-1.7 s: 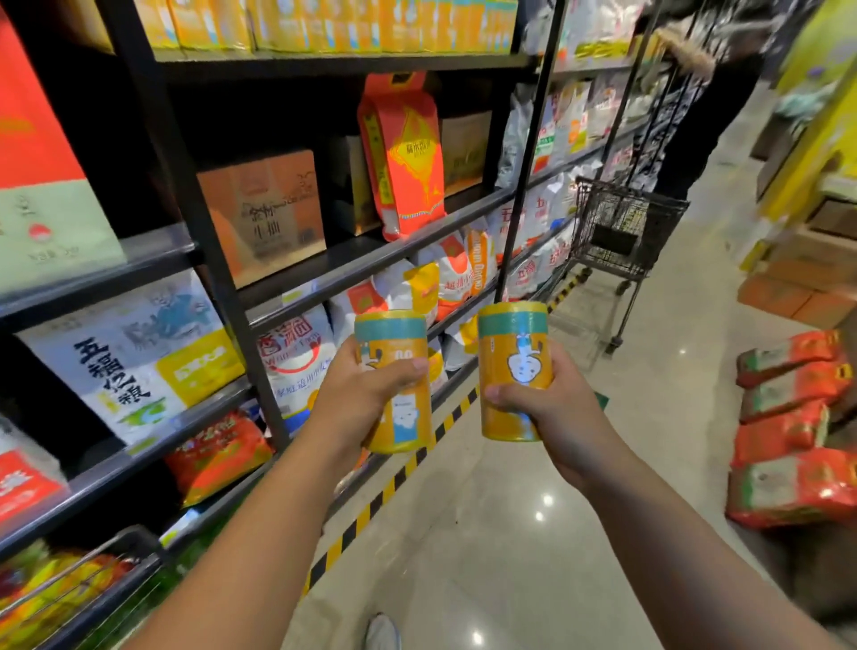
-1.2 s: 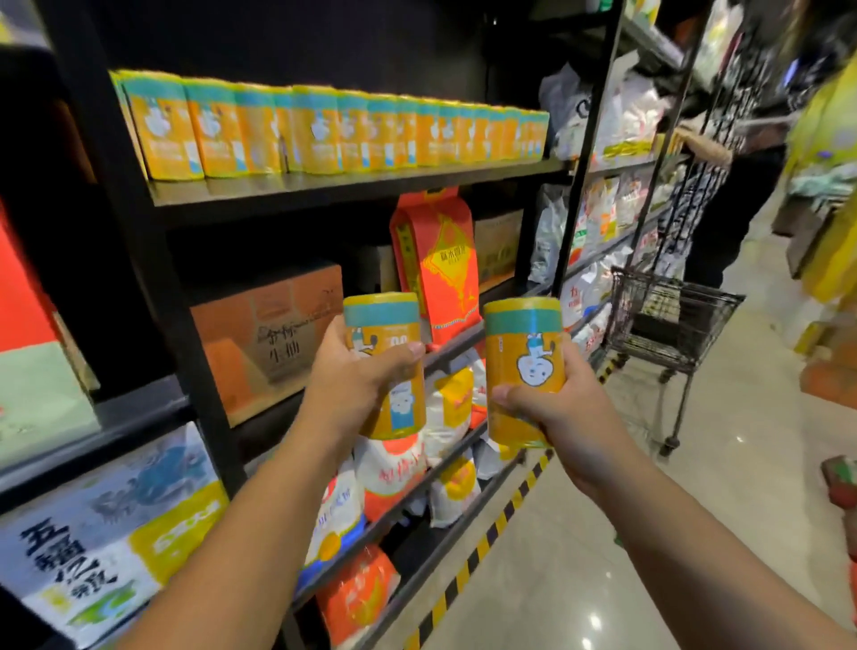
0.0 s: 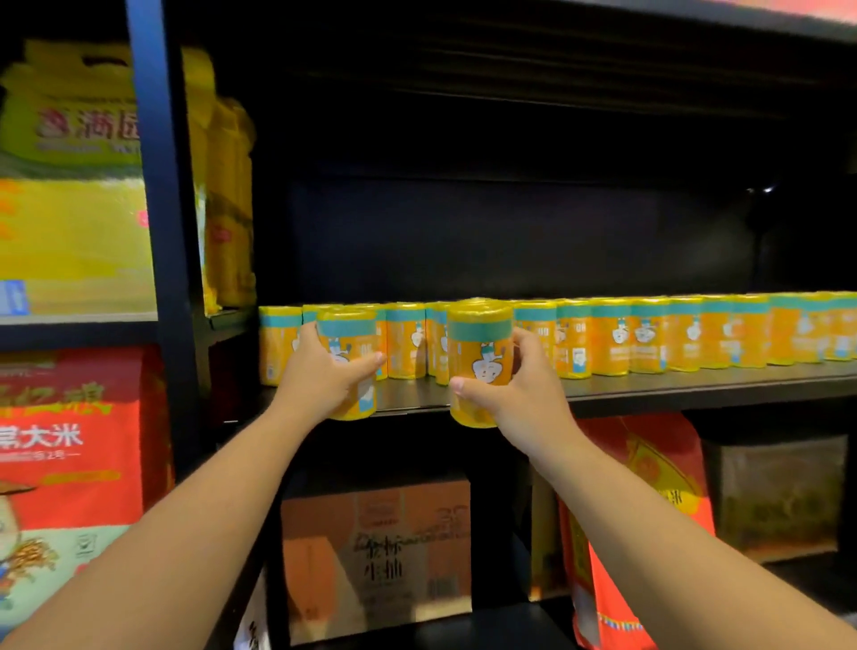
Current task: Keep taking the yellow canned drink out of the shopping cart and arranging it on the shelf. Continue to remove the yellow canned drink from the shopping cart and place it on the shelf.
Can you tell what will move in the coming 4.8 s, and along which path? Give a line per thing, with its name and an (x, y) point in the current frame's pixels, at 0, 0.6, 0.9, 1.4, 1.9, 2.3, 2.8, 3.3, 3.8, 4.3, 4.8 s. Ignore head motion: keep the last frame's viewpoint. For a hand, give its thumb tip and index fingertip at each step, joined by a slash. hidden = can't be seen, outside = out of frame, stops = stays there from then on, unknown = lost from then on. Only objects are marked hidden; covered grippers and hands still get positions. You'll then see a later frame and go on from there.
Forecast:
yellow can with teal band: (348, 362) (325, 357) (324, 356) (325, 355) (335, 356) (371, 348) (368, 348) (367, 359) hidden hidden hidden
yellow can with teal band: (481, 362) (418, 353) (417, 351) (407, 345) (413, 346) (413, 346) (413, 346) (413, 346) hidden hidden hidden
left hand: (382, 355)/(335, 333) (354, 363)/(307, 342) (351, 357)/(308, 340) (355, 363)/(306, 342) (359, 383)/(320, 351) (386, 372)/(351, 337) (394, 385)/(333, 337) (431, 530)/(417, 477) outside outside unknown
right hand: (450, 380)/(483, 338) (408, 370)/(427, 325) (407, 382)/(410, 348) (397, 377)/(407, 347) (427, 380)/(434, 345) (432, 377)/(437, 341) (435, 375)/(443, 347) (455, 536)/(460, 495) outside outside unknown

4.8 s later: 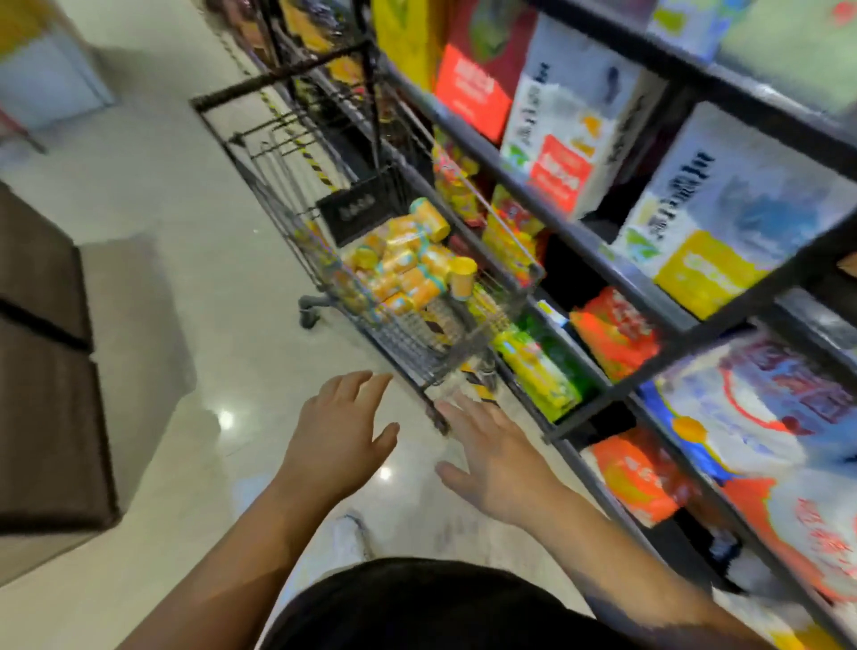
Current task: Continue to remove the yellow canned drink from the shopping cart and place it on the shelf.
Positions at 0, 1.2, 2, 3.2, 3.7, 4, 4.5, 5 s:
yellow can with teal band: (428, 220) (428, 220) (428, 220) (431, 216) (422, 214) (402, 167) (332, 77) (306, 62)
yellow can with teal band: (462, 277) (462, 277) (462, 277) (460, 273) (460, 268) (452, 233) (368, 114) (318, 97)
left hand: (397, 424)/(388, 370) (270, 237)/(268, 214) (324, 170)/(332, 171) (427, 220)/(431, 209) (421, 213)/(420, 208) (401, 168)/(400, 168) (335, 50)/(359, 88) (305, 67)/(328, 59)
right hand: (436, 459)/(439, 393) (317, 246)/(331, 219) (360, 199)/(389, 192) (445, 273)/(471, 266) (452, 257)/(473, 268) (453, 230)/(453, 235) (332, 97)/(373, 121) (270, 52)/(337, 104)

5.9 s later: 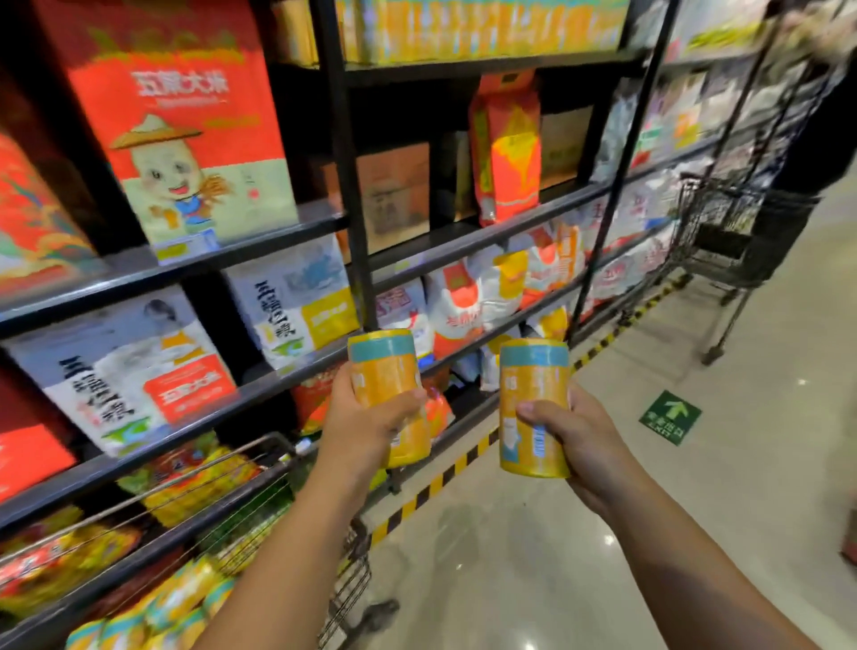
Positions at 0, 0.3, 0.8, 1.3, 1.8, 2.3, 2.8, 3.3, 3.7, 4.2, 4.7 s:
yellow can with teal band: (390, 398) (433, 303) (412, 134) (386, 41) (362, 28) (346, 27) (330, 27) (324, 25) (315, 26) (300, 25) (301, 26)
yellow can with teal band: (534, 407) (578, 309) (513, 145) (477, 73) (419, 25) (369, 33) (359, 25) (339, 28) stops
left hand: (426, 393)/(389, 361) (475, 303)/(428, 275) (447, 122)/(405, 103) (414, 24)/outside (383, 5)/outside (370, 18)/outside (351, 29)/outside (342, 32)/outside (336, 53)/(302, 27) (324, 53)/(279, 14) (365, 55)/(315, 40)
right hand: (520, 413)/(515, 390) (571, 301)/(563, 285) (499, 135)/(504, 115) (467, 71)/(475, 43) (425, 24)/outside (386, 27)/outside (391, 52)/(371, 27) (369, 52)/(348, 34) (385, 46)/(372, 37) (421, 47)/(397, 46) (421, 45)/(397, 44)

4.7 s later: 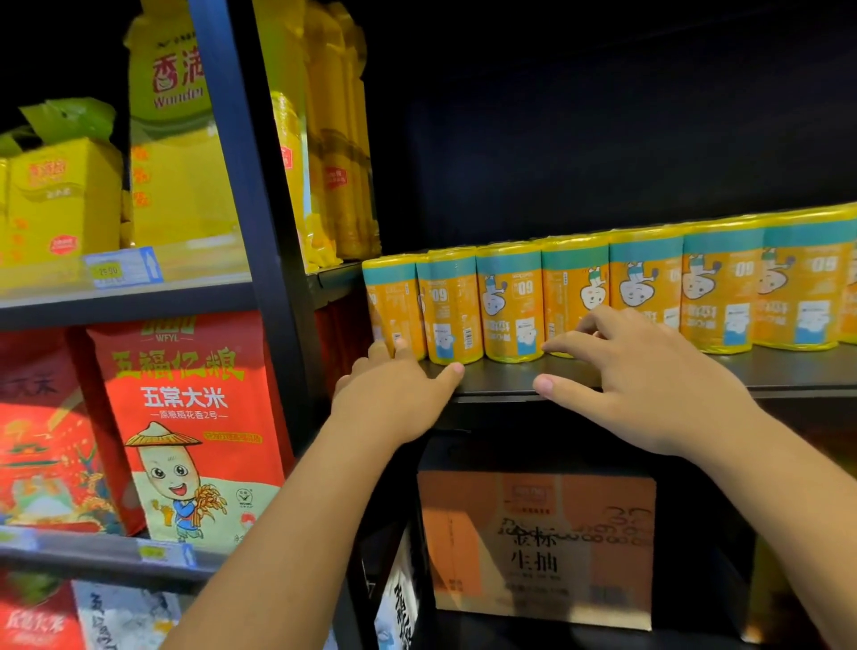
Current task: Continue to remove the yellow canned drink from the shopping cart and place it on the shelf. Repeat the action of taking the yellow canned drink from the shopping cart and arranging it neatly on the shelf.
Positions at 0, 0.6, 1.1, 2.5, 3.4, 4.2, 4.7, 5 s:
left hand: (456, 360)/(399, 330) (459, 366)/(404, 336) (529, 558)/(510, 475) unknown
right hand: (540, 372)/(536, 340) (531, 383)/(538, 353) (624, 517)/(617, 460) outside unknown

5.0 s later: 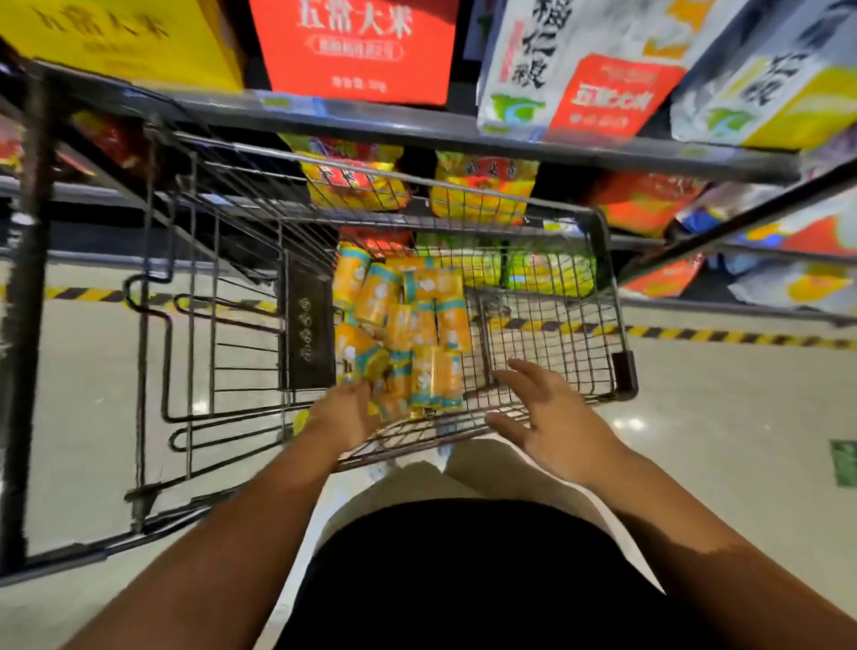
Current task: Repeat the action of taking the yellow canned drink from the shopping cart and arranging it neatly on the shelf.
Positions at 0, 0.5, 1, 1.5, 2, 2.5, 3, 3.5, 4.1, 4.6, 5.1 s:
yellow can with teal band: (390, 406) (390, 406) (390, 403) (387, 393) (392, 309) (301, 303) (395, 387) (830, 542) outside hidden hidden
yellow can with teal band: (427, 377) (427, 377) (424, 377) (438, 380) (450, 294) (405, 310) (591, 408) outside outside hidden hidden
left hand: (386, 414)/(368, 397) (387, 412)/(365, 394) (395, 426)/(366, 404) (387, 419)/(367, 383) (409, 325)/(358, 286) (264, 228)/(303, 240) (424, 396)/(438, 352) outside outside unknown
right hand: (484, 417)/(495, 373) (434, 374)/(435, 345) (414, 361)/(425, 347) (434, 374)/(445, 358) (469, 311)/(450, 292) (443, 373)/(389, 300) (591, 511)/(531, 362) outside outside unknown

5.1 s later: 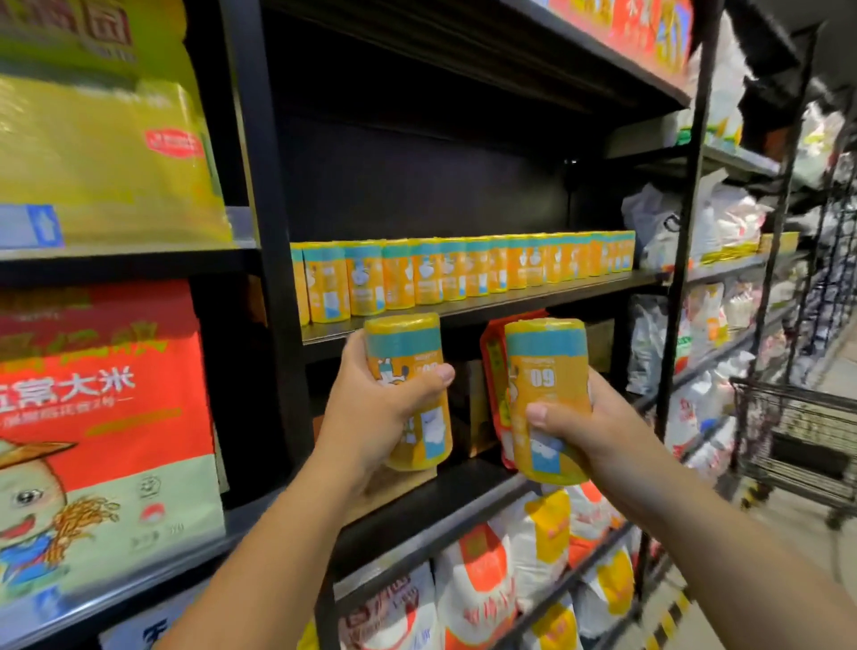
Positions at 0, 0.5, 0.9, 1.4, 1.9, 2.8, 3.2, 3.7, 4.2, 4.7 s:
yellow can with teal band: (408, 391) (384, 303) (324, 302) (292, 294) (260, 296) stops
yellow can with teal band: (549, 399) (470, 327) (389, 282) (352, 302) (354, 298) (307, 303) (305, 298) (296, 297) (288, 297) (288, 297)
left hand: (458, 369)/(407, 331) (443, 273)/(401, 252) (387, 273)/(351, 256) (354, 298)/(342, 254) (337, 326)/(323, 298) (359, 384)/(339, 336) (357, 382)/(342, 339) (362, 377)/(343, 337) (392, 417)/(366, 389) outside
right hand: (531, 415)/(525, 376) (486, 314)/(481, 292) (429, 274)/(432, 257) (402, 289)/(400, 273) (409, 287)/(402, 271) (377, 304)/(369, 261) (377, 314)/(355, 291) (374, 321)/(353, 290) (447, 369)/(429, 350) (427, 629)/(396, 607)

